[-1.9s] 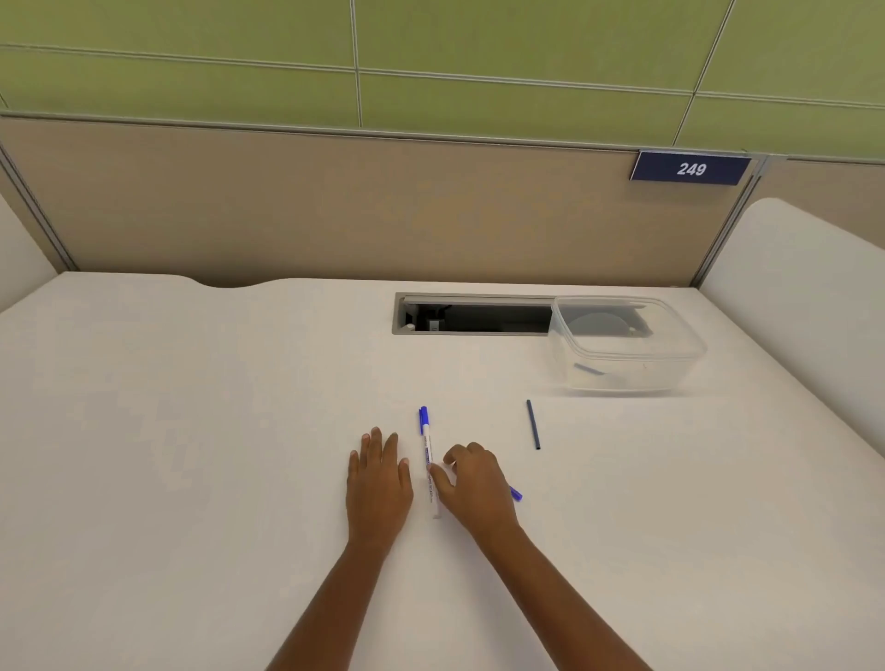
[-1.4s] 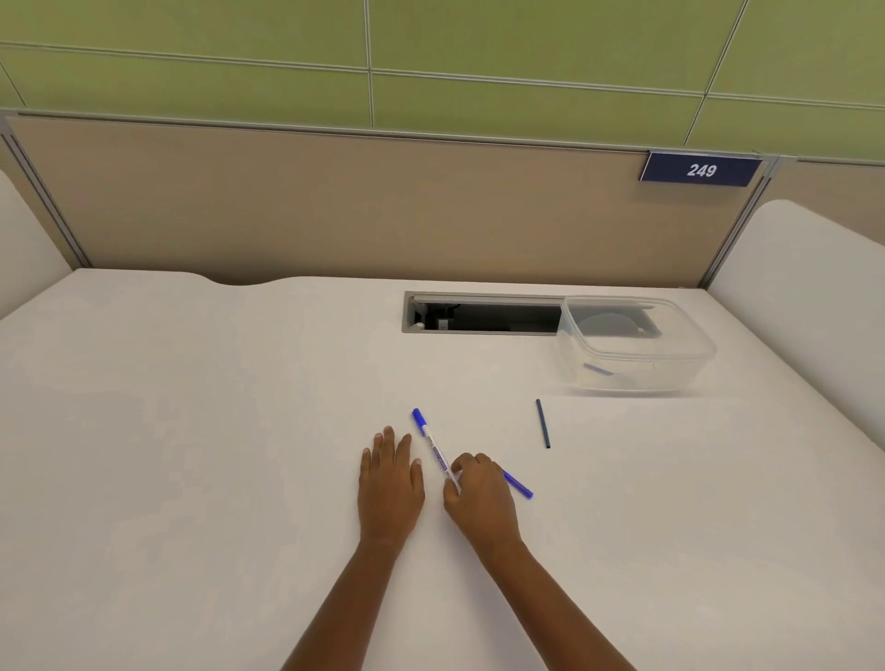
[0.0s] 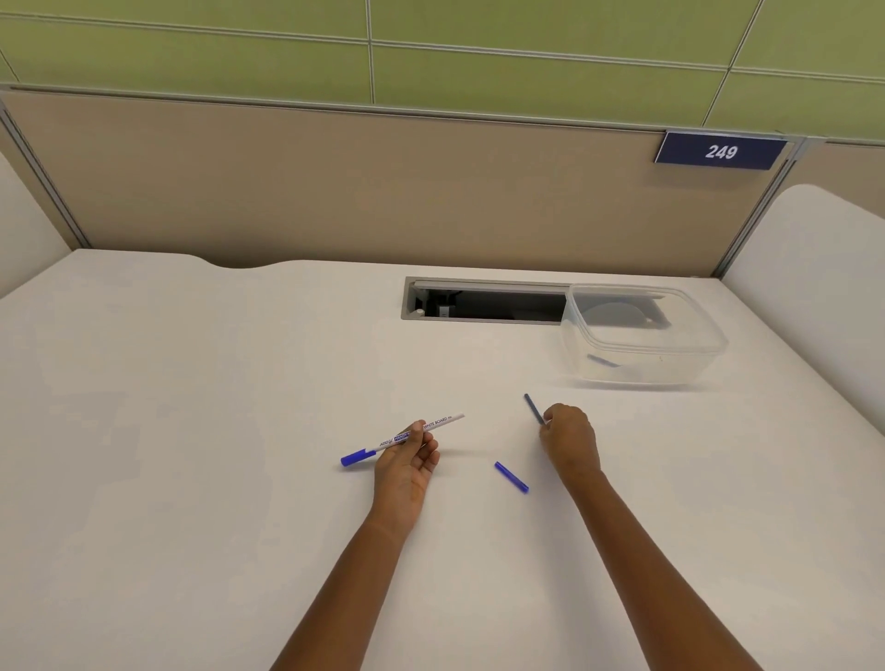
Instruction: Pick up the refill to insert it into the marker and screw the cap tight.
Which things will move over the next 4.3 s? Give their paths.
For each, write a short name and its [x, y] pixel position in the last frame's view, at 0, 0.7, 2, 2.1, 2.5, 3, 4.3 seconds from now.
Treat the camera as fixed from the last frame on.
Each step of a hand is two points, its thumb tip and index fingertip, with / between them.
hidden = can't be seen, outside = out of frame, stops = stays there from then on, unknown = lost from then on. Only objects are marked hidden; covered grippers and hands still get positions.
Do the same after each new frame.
thin dark blue refill: [536, 414] [501, 396] hidden hidden hidden hidden hidden
blue marker end cap: [512, 477] [512, 477] [509, 475] [512, 476] [508, 451] [489, 430] [500, 436]
left hand: [419, 428]/[426, 423] [422, 432]/[428, 427] [415, 421]/[420, 418] [417, 423]/[421, 419] [421, 431]/[427, 428] [422, 434]/[428, 432] [435, 436]/[439, 436]
right hand: [556, 427]/[549, 425] [486, 402]/[483, 399] [510, 482]/[519, 470] [510, 494]/[520, 479] [522, 459]/[520, 459] [506, 434]/[501, 432] [508, 438]/[501, 429]

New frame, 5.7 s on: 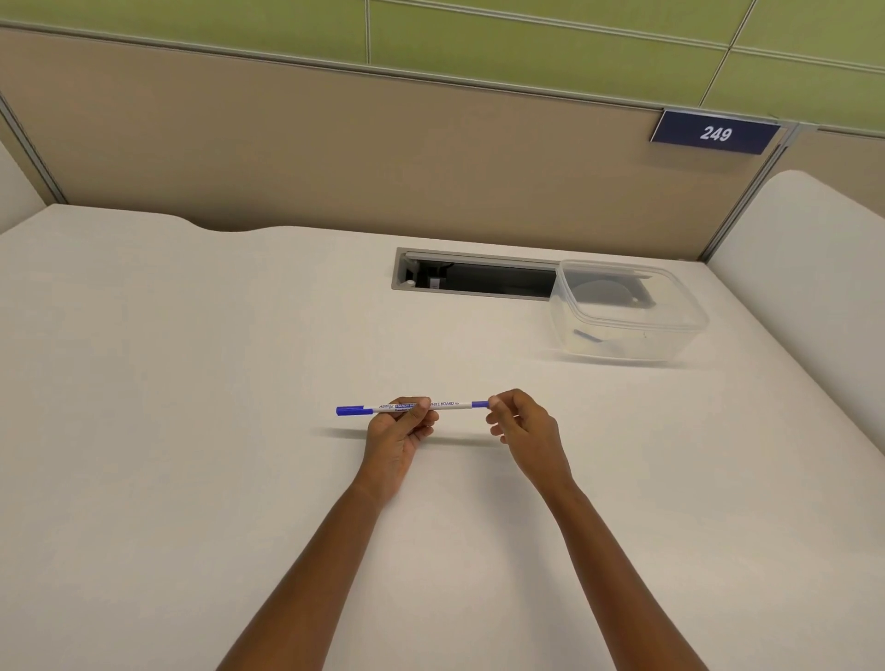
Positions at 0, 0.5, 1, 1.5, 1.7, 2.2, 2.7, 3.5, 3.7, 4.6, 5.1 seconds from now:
right hand: [493, 398]/[487, 407] [490, 404]/[484, 405] [490, 400]/[482, 412] [484, 399]/[478, 408] [488, 397]/[476, 417] [486, 401]/[478, 427] [488, 407]/[483, 431] [487, 407]/[486, 436] [492, 406]/[483, 429] [484, 412]/[478, 423] [481, 407]/[480, 435]

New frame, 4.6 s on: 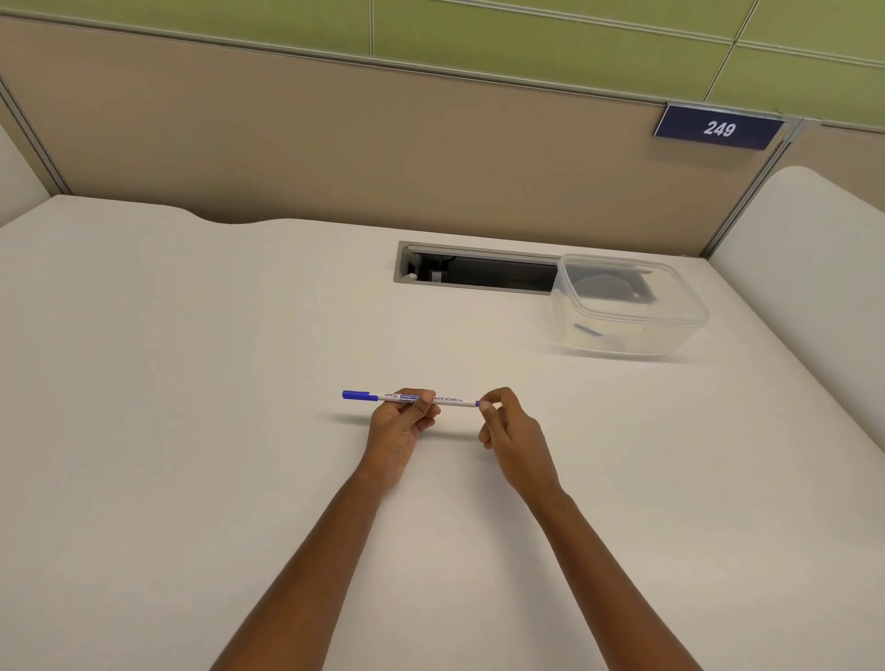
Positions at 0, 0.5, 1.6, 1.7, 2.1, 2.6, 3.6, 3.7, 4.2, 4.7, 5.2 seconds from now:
right hand: [484, 404]/[478, 414] [481, 399]/[479, 426] [488, 410]/[487, 431] [488, 418]/[493, 432] [483, 412]/[474, 418] [487, 420]/[478, 435] [476, 414]/[480, 435] [474, 411]/[483, 436] [491, 407]/[475, 416] [482, 416]/[475, 434] [484, 411]/[473, 434]

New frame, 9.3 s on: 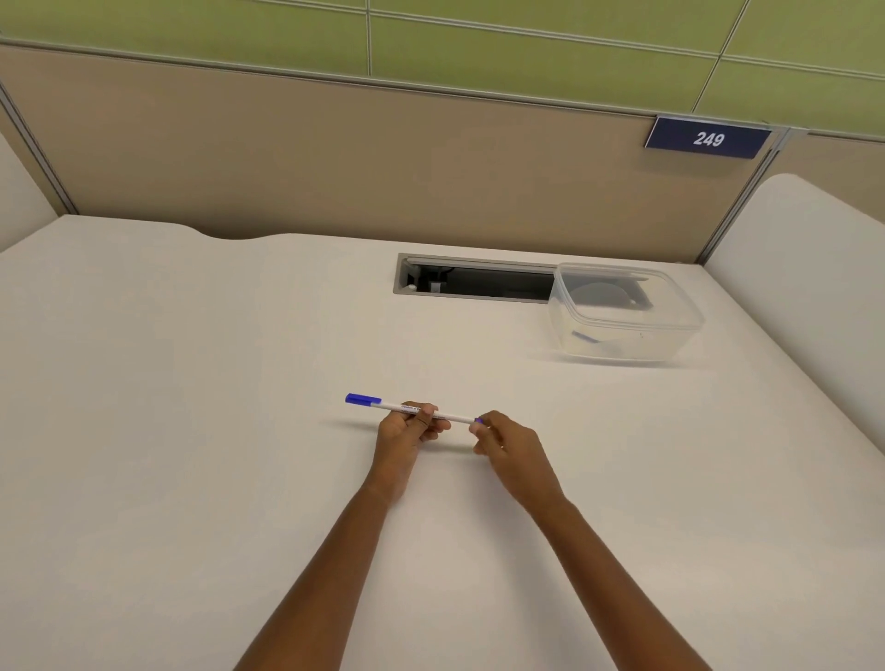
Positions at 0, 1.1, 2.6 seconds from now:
white marker with blue cap: [411, 411] [417, 413] [469, 369]
left hand: [427, 407]/[435, 411] [434, 413]/[441, 420] [422, 380]/[403, 349]
right hand: [478, 422]/[471, 436] [478, 420]/[474, 447] [473, 390]/[477, 388]

